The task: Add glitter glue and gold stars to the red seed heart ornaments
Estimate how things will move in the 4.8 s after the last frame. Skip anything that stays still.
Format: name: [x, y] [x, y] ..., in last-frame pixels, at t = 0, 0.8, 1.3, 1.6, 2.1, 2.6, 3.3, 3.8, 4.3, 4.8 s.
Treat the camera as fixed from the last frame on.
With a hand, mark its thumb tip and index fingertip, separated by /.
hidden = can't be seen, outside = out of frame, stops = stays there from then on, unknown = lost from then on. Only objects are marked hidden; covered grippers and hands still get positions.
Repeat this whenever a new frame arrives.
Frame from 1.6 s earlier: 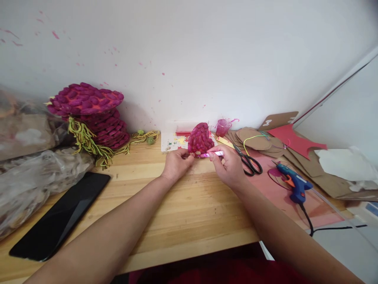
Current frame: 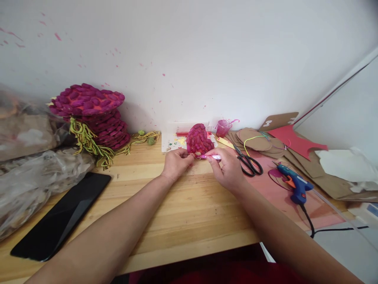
pink and white brush pen: [210, 157] [211, 156] [210, 156] [210, 156] [212, 155] [214, 154] [213, 154] [214, 154] [216, 151] [219, 150]
left hand: [195, 154]/[191, 161] [196, 154]/[191, 160] [196, 154]/[191, 160] [196, 154]/[192, 160] [196, 154]/[192, 159] [196, 154]/[192, 159] [196, 154]/[192, 158] [195, 153]/[191, 158] [195, 151]/[191, 155] [194, 149]/[190, 153]
right hand: [209, 156]/[206, 158] [211, 155]/[209, 156] [210, 155]/[208, 156] [209, 155]/[207, 156] [213, 153]/[210, 154] [214, 152]/[212, 153] [214, 152]/[212, 152] [215, 151]/[213, 152] [218, 149]/[216, 149] [221, 148]/[218, 147]

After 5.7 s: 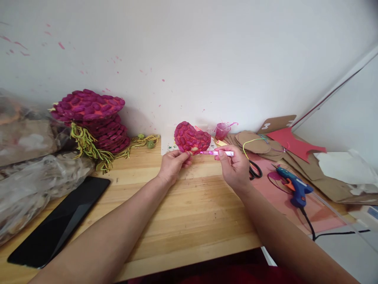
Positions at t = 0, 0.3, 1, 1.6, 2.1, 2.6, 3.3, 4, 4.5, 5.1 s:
pink and white brush pen: [217, 153] [217, 153] [214, 156] [208, 159] [209, 159] [207, 160] [206, 160] [207, 159] [209, 159] [216, 154]
right hand: [219, 151]/[217, 150] [219, 151]/[217, 149] [214, 157]/[210, 156] [209, 160]/[205, 158] [208, 161]/[204, 158] [208, 161]/[203, 159] [207, 162]/[202, 159] [208, 161]/[203, 157] [210, 160]/[205, 157] [216, 156]/[213, 152]

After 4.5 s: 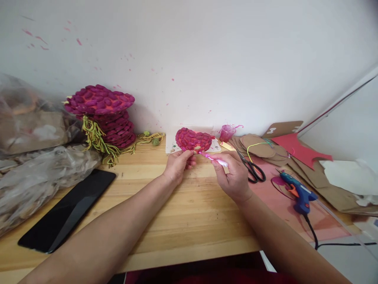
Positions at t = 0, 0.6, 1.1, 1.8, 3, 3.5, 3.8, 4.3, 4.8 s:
pink and white brush pen: [214, 159] [222, 155] [219, 156] [222, 155] [222, 154] [221, 156] [220, 156] [242, 134] [234, 126]
right hand: [216, 161]/[211, 157] [221, 157]/[218, 153] [220, 157]/[216, 155] [224, 155]/[221, 151] [224, 154]/[222, 150] [222, 156]/[220, 152] [222, 156]/[220, 152] [248, 127]/[243, 131] [230, 126]/[231, 127]

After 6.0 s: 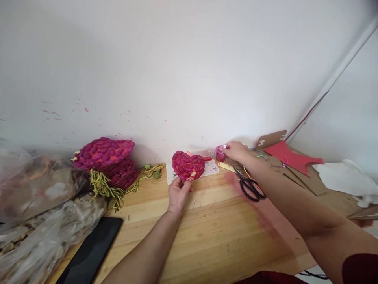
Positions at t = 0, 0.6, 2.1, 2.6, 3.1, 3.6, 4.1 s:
red seed heart ornament: [188, 166] [189, 166] [197, 167] [196, 167] [195, 168] [194, 168] [192, 167]
pink and white brush pen: [225, 148] [233, 151] [213, 178] [211, 180] [211, 179] [208, 181] [207, 184]
right hand: [221, 148]/[225, 151] [234, 145]/[230, 148] [210, 178]/[210, 178] [208, 180]/[207, 180] [209, 180]/[208, 180] [206, 182]/[206, 183] [205, 184]/[204, 186]

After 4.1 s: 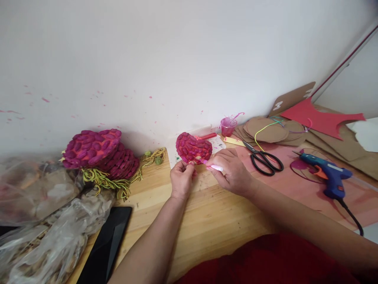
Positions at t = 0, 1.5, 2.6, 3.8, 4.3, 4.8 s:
pink and white brush pen: [211, 166] [210, 167] [211, 163] [215, 157] [215, 157] [213, 161]
right hand: [209, 167]/[208, 168] [208, 168]/[206, 169] [210, 164]/[208, 165] [214, 158]/[212, 158] [213, 157]/[212, 157] [211, 162]/[209, 162]

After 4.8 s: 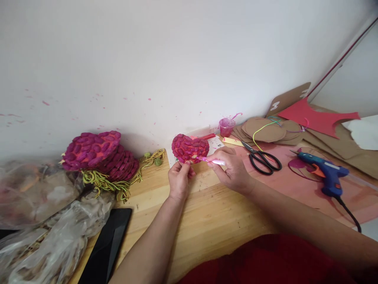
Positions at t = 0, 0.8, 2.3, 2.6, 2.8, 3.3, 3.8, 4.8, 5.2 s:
right hand: [210, 162]/[207, 162] [207, 165]/[206, 164] [207, 165]/[206, 165] [207, 165]/[206, 165] [207, 165]/[206, 165] [210, 162]/[208, 162] [214, 154]/[213, 155] [213, 156]/[212, 157] [211, 157]/[211, 159]

